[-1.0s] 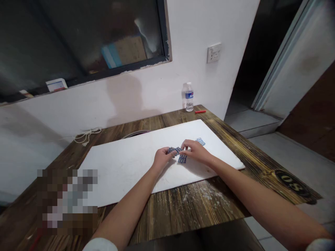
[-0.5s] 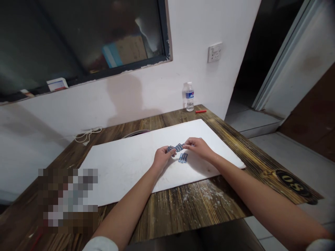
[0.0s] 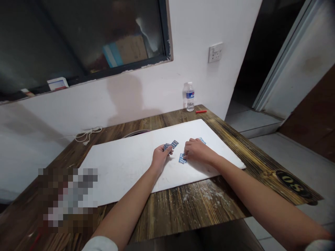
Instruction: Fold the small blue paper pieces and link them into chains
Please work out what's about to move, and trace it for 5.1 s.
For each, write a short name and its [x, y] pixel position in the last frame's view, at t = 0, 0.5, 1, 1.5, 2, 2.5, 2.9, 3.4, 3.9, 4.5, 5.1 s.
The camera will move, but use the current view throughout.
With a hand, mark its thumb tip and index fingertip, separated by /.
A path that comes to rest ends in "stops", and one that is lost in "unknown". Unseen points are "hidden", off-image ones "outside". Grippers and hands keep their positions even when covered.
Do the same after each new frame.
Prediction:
bunch of blue paper pieces: [170, 146] [170, 145] [171, 149] [171, 149] [173, 152] [174, 150] [170, 147] [171, 148] [173, 152] [173, 147] [173, 147]
small blue paper piece: [175, 144] [175, 143] [179, 147] [182, 144] stops
small blue paper piece: hidden hidden hidden hidden [177, 151] [180, 148] [187, 144] hidden hidden hidden hidden
small blue paper piece: hidden hidden hidden hidden hidden hidden hidden hidden [177, 152] [182, 144] [185, 151]
left hand: [172, 146]/[172, 150] [173, 146]/[172, 150] [177, 149]/[175, 154] [175, 146]/[176, 149] [181, 153]/[181, 157] [180, 151]/[180, 153] [174, 146]/[175, 147] [176, 148]/[175, 150] [179, 153]/[178, 156] [175, 146]/[176, 149] [176, 148]/[176, 149]
right hand: [184, 157]/[186, 155] [185, 154]/[182, 156] [180, 149]/[180, 148] [183, 159]/[183, 156] [178, 150]/[180, 153] [181, 146]/[182, 149] [185, 145]/[185, 148] [183, 150]/[183, 151] [178, 151]/[180, 152] [185, 140]/[186, 143] [183, 155]/[184, 154]

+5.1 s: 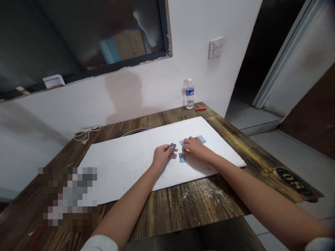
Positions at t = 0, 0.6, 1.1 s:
left hand: [176, 146]/[175, 147] [176, 147]/[175, 147] [180, 152]/[179, 154]

